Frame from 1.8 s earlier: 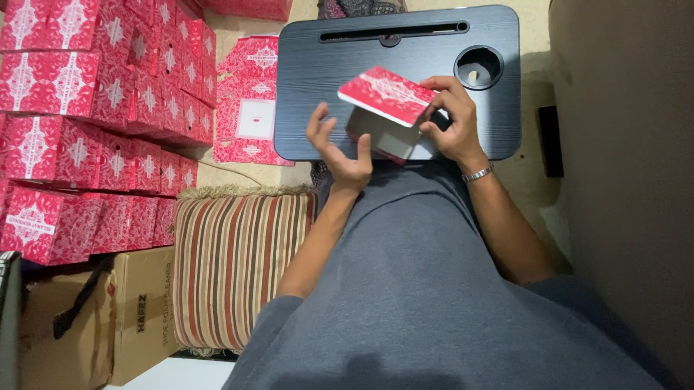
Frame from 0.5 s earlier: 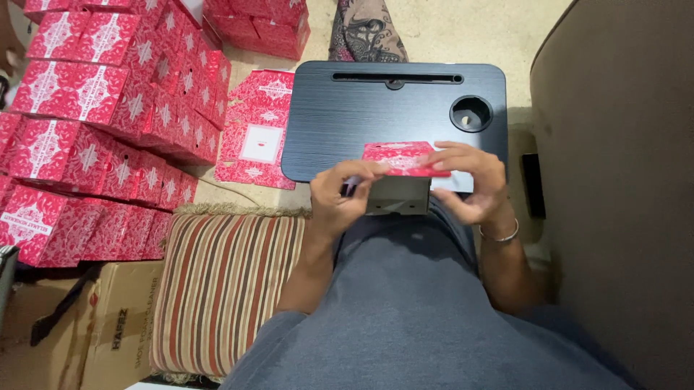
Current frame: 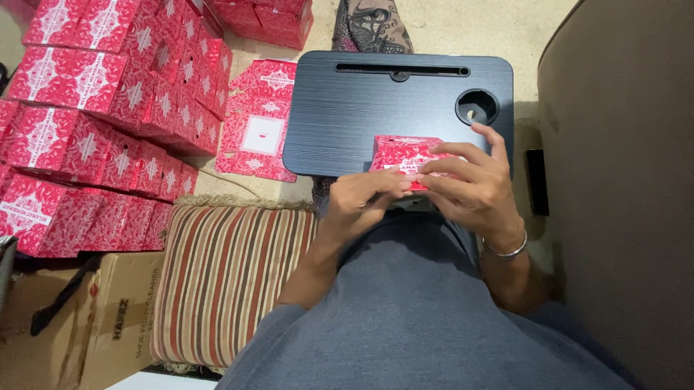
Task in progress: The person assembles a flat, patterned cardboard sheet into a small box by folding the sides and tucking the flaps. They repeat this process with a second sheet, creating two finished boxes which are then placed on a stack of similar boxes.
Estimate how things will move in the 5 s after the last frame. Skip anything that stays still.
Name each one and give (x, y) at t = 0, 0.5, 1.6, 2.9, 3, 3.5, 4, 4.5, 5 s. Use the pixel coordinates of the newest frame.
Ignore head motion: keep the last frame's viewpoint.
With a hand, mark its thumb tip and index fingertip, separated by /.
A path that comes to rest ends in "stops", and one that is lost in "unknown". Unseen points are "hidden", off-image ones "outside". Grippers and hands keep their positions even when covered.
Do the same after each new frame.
pink patterned cardboard box: (406, 167) (407, 168) (401, 151) (401, 142) (401, 142) (400, 144) (401, 147) (413, 137) (408, 129)
left hand: (406, 186)/(403, 199) (394, 177)/(397, 171) (359, 166)/(365, 123) (362, 136)/(359, 117) (363, 138)/(359, 118) (364, 139)/(361, 119) (364, 139)/(360, 120) (387, 141)/(377, 107) (383, 154)/(380, 152)
right hand: (416, 182)/(416, 180) (428, 176)/(431, 174) (442, 167)/(436, 120) (433, 145)/(440, 122) (434, 145)/(441, 123) (434, 145)/(437, 145) (429, 149)/(436, 146) (434, 152)/(460, 97) (427, 153)/(427, 149)

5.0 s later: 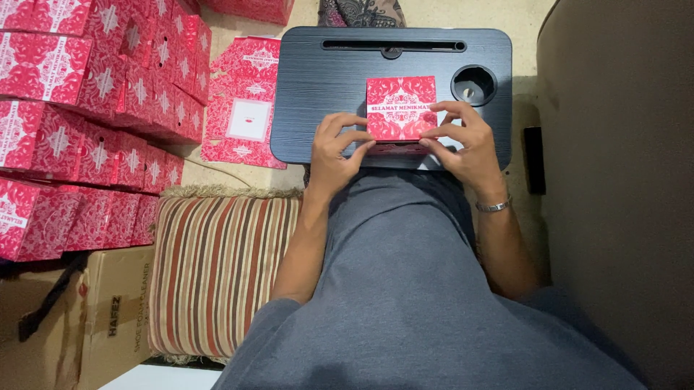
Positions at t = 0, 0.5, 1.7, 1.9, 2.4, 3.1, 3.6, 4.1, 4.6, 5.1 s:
pink patterned cardboard box: (401, 113) (400, 112) (336, 95) (248, 36) outside outside outside outside stops
flat pink patterned cardboard sheet: (246, 105) (246, 105) (246, 105) (246, 105) (246, 105) (246, 105) (246, 105) (246, 105) (246, 105) (225, 36)
left hand: (375, 140)/(372, 139) (372, 142)/(368, 140) (352, 130)/(318, 89) (271, 69)/(219, 38) outside outside outside (283, 59)/(238, 45) (294, 68)/(264, 51) (275, 65)/(275, 69)
right hand: (421, 138)/(421, 134) (418, 136)/(424, 127) (369, 95)/(368, 78) (361, 113)/(355, 97) (375, 137)/(359, 134) (373, 88)/(353, 105) (367, 41)/(346, 67) (369, 19)/(350, 46) (371, 5)/(350, 28) (374, 13)/(353, 33)

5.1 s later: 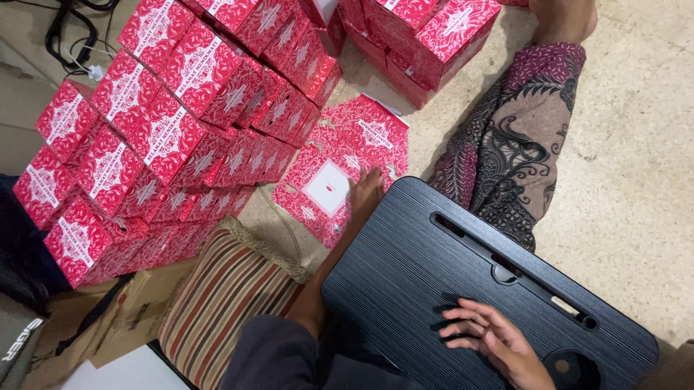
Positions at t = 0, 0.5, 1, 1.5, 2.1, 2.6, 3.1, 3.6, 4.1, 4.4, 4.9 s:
flat pink patterned cardboard sheet: (340, 169) (347, 166) (350, 168) (309, 223) outside outside outside outside outside outside outside
left hand: (381, 176)/(381, 168) (351, 172)/(343, 159) (330, 161)/(325, 165) (246, 191)/(229, 189) (316, 255)/(310, 249) (389, 260)/(383, 244) (378, 306)/(378, 267) (366, 301)/(383, 283) (374, 365)/(389, 339) (348, 388)/(354, 367) (490, 274)/(494, 241)
right hand: (489, 336)/(459, 302) (490, 335)/(462, 304) (491, 342)/(461, 307) (471, 366)/(451, 327) outside outside outside/(542, 378) outside outside outside outside

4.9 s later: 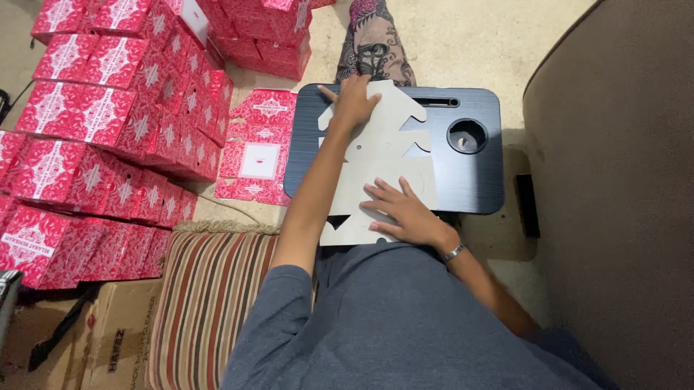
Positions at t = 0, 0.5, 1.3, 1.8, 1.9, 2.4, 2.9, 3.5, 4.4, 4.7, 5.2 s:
flat pink patterned cardboard sheet: (380, 163) (388, 170) (385, 182) (380, 183) (381, 184) (385, 185) (383, 185) (385, 187) (397, 181) (395, 187) (396, 191)
left hand: (379, 95)/(370, 76) (372, 107)/(377, 106) (384, 168)/(371, 137) (368, 171)/(362, 128) (374, 171)/(361, 130) (387, 172)/(367, 135) (383, 173)/(363, 133) (370, 179)/(363, 142) (362, 161)/(375, 155) (380, 207)/(390, 202) (388, 235)/(396, 211)
right hand: (367, 227)/(361, 207) (373, 224)/(366, 205) (371, 205)/(369, 199) (347, 165)/(355, 127) (357, 165)/(367, 127) (380, 155)/(392, 128) (370, 160)/(379, 128) (411, 164)/(420, 130) (374, 226)/(372, 202) (382, 244)/(374, 222) (378, 193)/(373, 156)

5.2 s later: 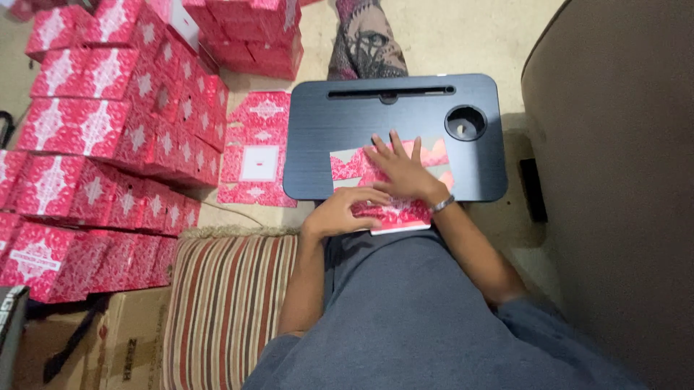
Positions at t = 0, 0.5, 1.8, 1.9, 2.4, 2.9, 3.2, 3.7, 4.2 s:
flat pink patterned cardboard sheet: (390, 184) (388, 184) (387, 184) (387, 183) (387, 183) (388, 186) (391, 186) (393, 171) (394, 155)
left hand: (384, 229)/(391, 205) (372, 162)/(370, 138) (374, 162)/(369, 140) (375, 161)/(370, 140) (369, 164)/(370, 140) (365, 160)/(357, 133) (327, 183)/(341, 148) (331, 145)/(337, 149) (339, 133)/(329, 153)
right hand: (373, 188)/(366, 150) (361, 169)/(374, 132) (383, 156)/(405, 116) (379, 155)/(400, 117) (359, 167)/(370, 128) (388, 155)/(402, 118) (447, 171)/(437, 134) (440, 139)/(443, 143) (430, 129)/(447, 122)

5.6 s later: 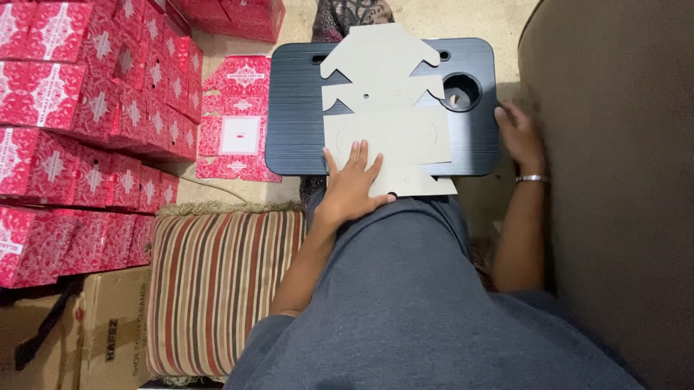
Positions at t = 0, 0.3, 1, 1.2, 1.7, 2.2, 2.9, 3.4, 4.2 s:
flat pink patterned cardboard sheet: (386, 117) (386, 114) (386, 119) (385, 115) (383, 101) (381, 102) (380, 119) (377, 126) (377, 146)
left hand: (395, 200)/(381, 158) (396, 194)/(381, 166) (389, 205)/(381, 166) (386, 190)/(381, 170) (375, 152)/(364, 144) (375, 145)/(378, 120) (372, 157)/(371, 127) (380, 160)/(367, 125) (377, 163)/(361, 132)
right hand: (496, 109)/(501, 104) (493, 144)/(499, 124) (495, 119)/(508, 117) (509, 102)/(500, 96) (459, 102)/(460, 87) (380, 150)/(377, 126) (394, 149)/(397, 118) (377, 151)/(383, 120) (376, 153)/(385, 126)

